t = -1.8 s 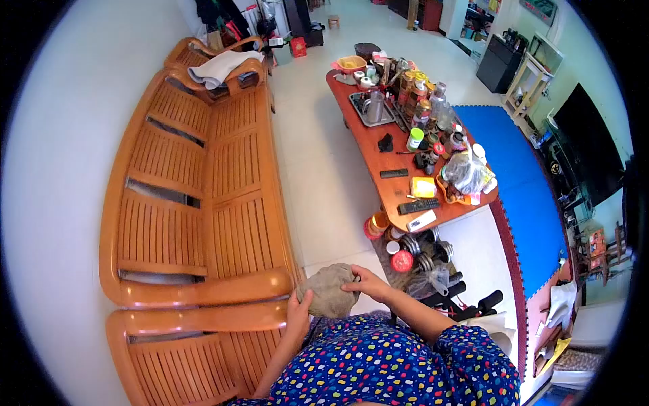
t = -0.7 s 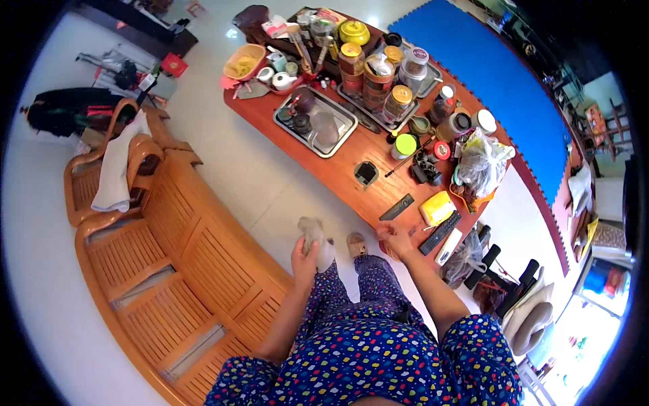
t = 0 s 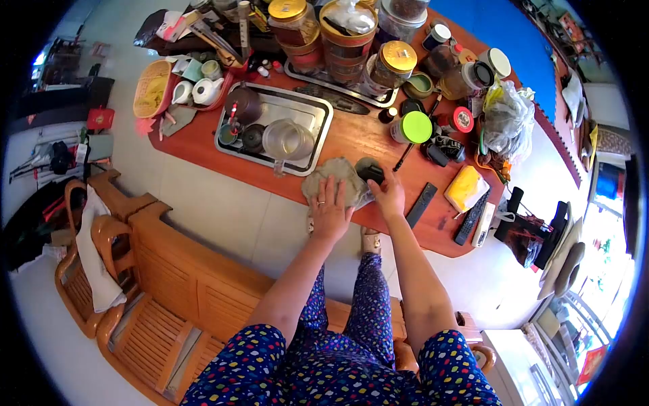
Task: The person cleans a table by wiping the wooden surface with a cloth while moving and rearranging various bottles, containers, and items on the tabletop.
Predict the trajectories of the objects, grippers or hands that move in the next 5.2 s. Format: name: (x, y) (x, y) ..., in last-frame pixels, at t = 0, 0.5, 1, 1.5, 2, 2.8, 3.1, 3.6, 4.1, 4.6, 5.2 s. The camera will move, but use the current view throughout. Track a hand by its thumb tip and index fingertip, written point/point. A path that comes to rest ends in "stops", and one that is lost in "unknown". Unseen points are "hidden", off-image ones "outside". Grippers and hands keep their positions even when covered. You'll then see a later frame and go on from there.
grey cleaning cloth: (336, 183) (352, 149) (351, 211) (355, 217) (393, 203) (376, 216) (397, 227) (408, 213) (398, 209) (392, 209) (391, 211)
black phone stand: (370, 172) (412, 206) (375, 169) (346, 159) stops
slim black remote: (421, 205) (421, 205) (421, 205) (421, 205) (438, 205) (439, 218) (399, 183) (417, 175) stops
white jar with green lid: (412, 128) (412, 128) (412, 128) (412, 128) (412, 128) (412, 128) (412, 128) (412, 128) (412, 128) (380, 122) (354, 122)
left hand: (351, 210)/(342, 181) (368, 167)/(372, 141) (372, 233)/(375, 214) (380, 235)/(382, 219) (403, 226)/(420, 208) (400, 243)/(410, 224) (413, 254)/(417, 233) (424, 236)/(435, 214) (410, 194)/(414, 173) (392, 132)/(395, 104) (406, 168)/(417, 150)
right hand: (372, 181)/(379, 168) (416, 219)/(424, 211) (384, 183)/(392, 172) (382, 182)/(396, 164) (430, 212)/(446, 205) (427, 226)/(443, 212) (391, 195)/(402, 179) (465, 201)/(489, 196) (433, 233)/(443, 220) (425, 235)/(434, 221) (431, 161)/(439, 143)

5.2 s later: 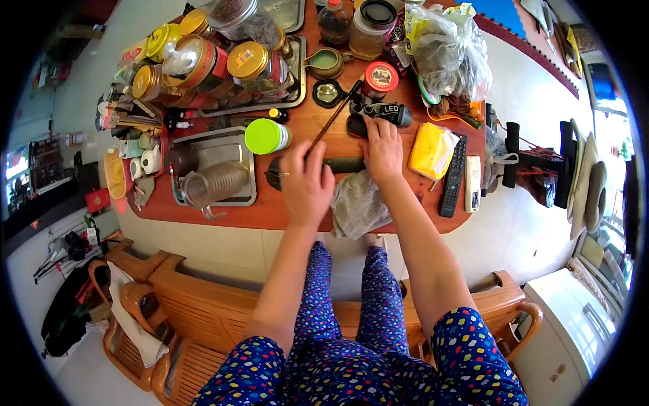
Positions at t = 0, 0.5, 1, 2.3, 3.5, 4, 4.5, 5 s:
grey cleaning cloth: (359, 205) (359, 205) (359, 205) (365, 201) (377, 132) (352, 216) (402, 130) (391, 185)
slim black remote: (340, 165) (340, 165) (340, 165) (340, 165) (458, 213) (397, 179) (449, 281) (438, 224)
small black case: (360, 126) (406, 215) (428, 275) (485, 96) stops
LED headlamp with strap: (385, 112) (392, 115) (385, 121) (448, 122) stops
yellow tissue pack: (433, 151) (433, 151) (433, 151) (433, 151) (433, 151) (413, 165) (450, 258) (443, 196)
left hand: (323, 167)/(321, 143) (379, 126)/(379, 101) (388, 132)/(378, 123) (384, 215)/(366, 188) (391, 140)/(387, 113) (357, 231)/(364, 207) (412, 136)/(407, 109) (402, 202)/(417, 182)
right hand: (367, 140)/(366, 116) (402, 228)/(414, 216) (433, 286)/(426, 268) (486, 100)/(499, 95) (436, 218)/(450, 215) (395, 192)/(406, 180) (430, 284)/(445, 276) (419, 227)/(437, 219)

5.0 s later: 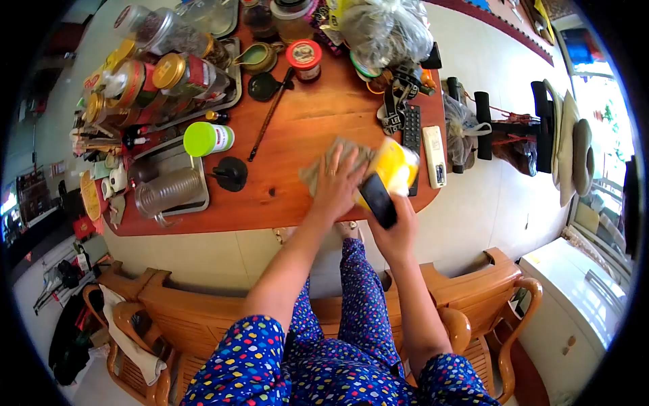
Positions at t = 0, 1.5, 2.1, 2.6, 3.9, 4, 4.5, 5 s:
grey cleaning cloth: (335, 168) (335, 211) (368, 205) (368, 205) (431, 132) (431, 159) (390, 163) (400, 143)
slim black remote: (378, 201) (413, 148) (454, 206) (447, 155) hidden hidden hidden hidden
yellow tissue pack: (391, 171) (306, 143) stops
long black TV remote: (411, 142) (412, 132) (457, 190) (442, 145) (479, 238) (483, 231) (490, 239) (476, 229)
white remote: (434, 156) (434, 156) (434, 156) (430, 153) (466, 234) (470, 226) (478, 235) (464, 224)
left hand: (355, 186)/(367, 162) (345, 228)/(349, 201) (390, 148)/(387, 141) (371, 174)/(365, 158) (446, 144)/(444, 120) (442, 180)/(449, 155) (407, 165)/(404, 139) (371, 74)/(368, 84)
right hand: (366, 208)/(385, 197) (399, 159)/(419, 154) (443, 203)/(444, 191) (430, 174)/(454, 157) (461, 254)/(456, 235) (463, 247)/(459, 228) (470, 259)/(468, 238) (452, 249)/(453, 227)

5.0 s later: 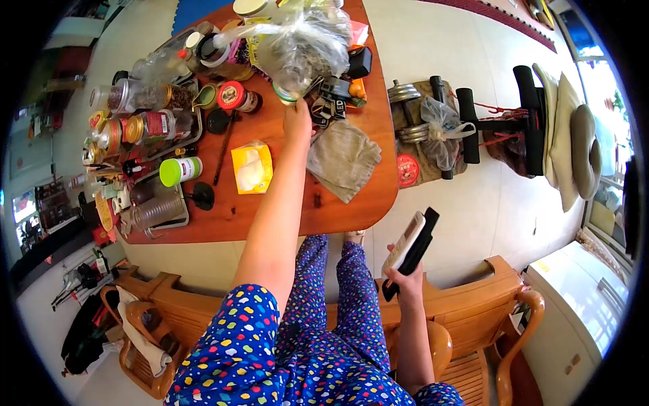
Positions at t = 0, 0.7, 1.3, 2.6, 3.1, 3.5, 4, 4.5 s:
grey cleaning cloth: (343, 159) (339, 162) (379, 240) (249, 239) (253, 232) (271, 260) (444, 201) (450, 261)
small black case: (359, 62) (359, 62) (353, 119) hidden hidden hidden hidden hidden
LED headlamp with strap: (330, 103) (330, 103) (334, 163) hidden hidden hidden hidden hidden
long black TV remote: (416, 250) (380, 166) (414, 264) (334, 152) (337, 153) (337, 163) stops
white remote: (404, 244) (369, 158) (399, 257) (322, 140) (321, 147) stops
orange plastic basket: (329, 89) (332, 91) (331, 153) (344, 177) stops
large knotted clear plastic bag: (303, 54) (305, 53) (298, 112) (298, 126) stops
left hand: (302, 96)/(307, 105) (300, 109)/(301, 114) (305, 175)/(308, 176) (240, 247)/(236, 233) (246, 238)/(242, 223) (260, 270)/(259, 248) (407, 104)/(395, 75) (303, 15)/(296, 12)
right hand: (388, 269)/(399, 244) (357, 179)/(378, 161) (389, 285)/(392, 267) (303, 170)/(356, 141) (309, 176)/(364, 146) (335, 187)/(371, 156) (454, 192)/(450, 170) (456, 253)/(458, 240)

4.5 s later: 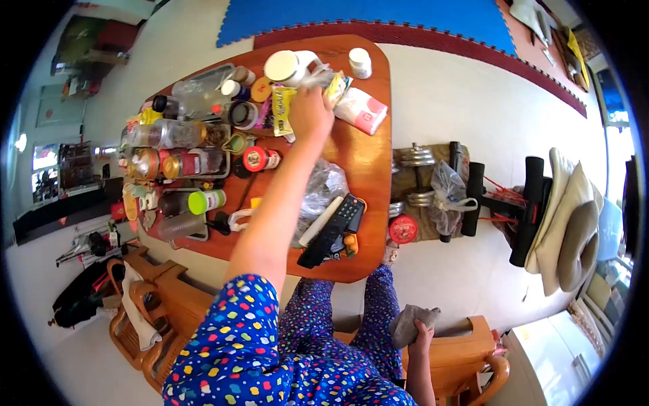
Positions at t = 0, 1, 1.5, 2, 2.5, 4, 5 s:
grey cleaning cloth: (412, 325) (411, 312) (404, 315) (440, 293) (366, 337) (299, 290) (369, 179)
bunch of yellow and pink snack packets: (283, 111) (311, 118) (305, 109) (408, 216) (356, 295) (268, 246) (259, 241)
clear bag of dark dried goods: (319, 81) (319, 81) (319, 81) (319, 81) (319, 81) (319, 81) (318, 99)
left hand: (324, 100)/(319, 93) (293, 123)/(290, 123) (289, 117)/(284, 117) (361, 225)/(363, 221) (360, 317)/(361, 312) (268, 254)/(262, 252) (312, 121)/(308, 97)
right hand: (416, 321)/(425, 309) (413, 309)/(421, 298) (404, 313)/(416, 300) (439, 284)/(482, 244) (359, 327)/(370, 294) (284, 288)/(297, 262) (379, 196)/(371, 180)

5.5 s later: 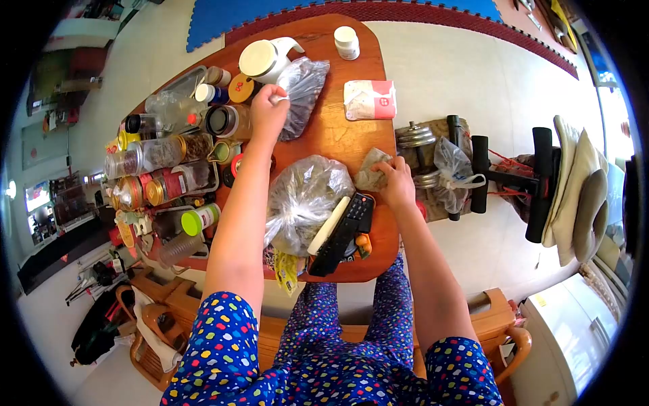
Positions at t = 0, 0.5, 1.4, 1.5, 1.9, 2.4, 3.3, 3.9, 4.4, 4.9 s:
grey cleaning cloth: (372, 171) (373, 170) (376, 170) (389, 176) (370, 98) (278, 105) (351, 97) (292, 122) (290, 123) (372, 115)
clear bag of dark dried goods: (300, 96) (330, 129) (314, 147) stops
pink and white tissue pack: (369, 99) (369, 99) (351, 142) (356, 156) (273, 286) (262, 282) (258, 282) (257, 283) (245, 279) (249, 195)
left hand: (286, 102)/(284, 96) (305, 159)/(308, 157) (349, 170)/(331, 147) (346, 185)/(334, 153) (290, 291)/(259, 264) (278, 286)/(259, 281) (273, 287)/(256, 281) (274, 287)/(250, 280) (261, 283)/(234, 278) (242, 217)/(211, 182)
right hand: (386, 186)/(376, 171) (385, 186)/(376, 170) (386, 182)/(380, 166) (387, 175)/(384, 160) (375, 109)/(376, 92) (288, 111)/(275, 105) (360, 104)/(346, 93) (290, 136)/(272, 139) (298, 137)/(276, 138) (381, 135)/(364, 119)

